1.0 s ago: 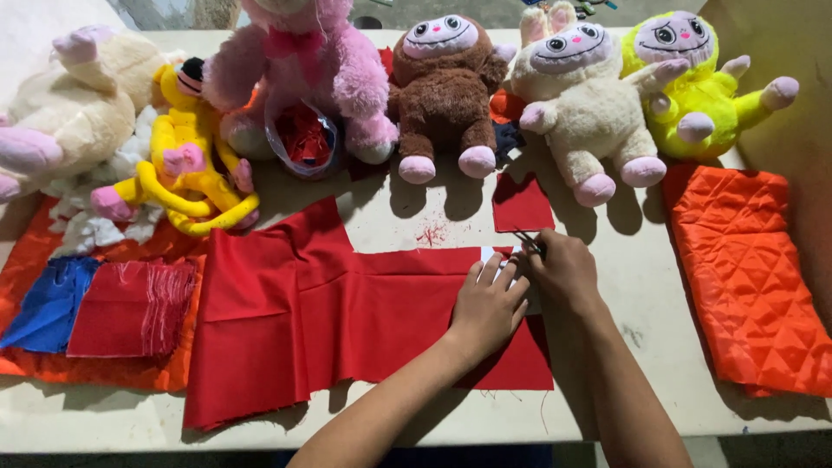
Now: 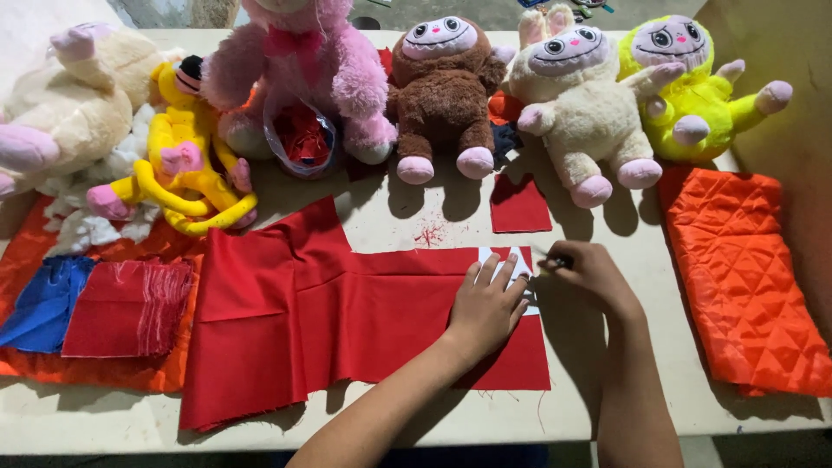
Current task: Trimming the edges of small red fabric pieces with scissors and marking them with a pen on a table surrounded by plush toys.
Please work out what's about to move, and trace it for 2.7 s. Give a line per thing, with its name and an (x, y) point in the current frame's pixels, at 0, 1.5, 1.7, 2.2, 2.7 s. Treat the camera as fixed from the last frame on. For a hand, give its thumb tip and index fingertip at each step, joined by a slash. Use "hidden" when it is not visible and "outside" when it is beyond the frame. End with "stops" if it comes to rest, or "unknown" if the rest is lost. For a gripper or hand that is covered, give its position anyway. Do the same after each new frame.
small black thread snips: (553, 259) (510, 242) (508, 242) (506, 253) (500, 248)
left hand: (525, 301)/(523, 282) (512, 312)/(507, 307) (511, 311)/(507, 307) (511, 309)/(510, 296) (513, 304)/(503, 289)
right hand: (551, 273)/(543, 260) (524, 239)/(521, 246) (530, 236)/(521, 246) (526, 250)/(513, 255) (510, 259)/(504, 250)

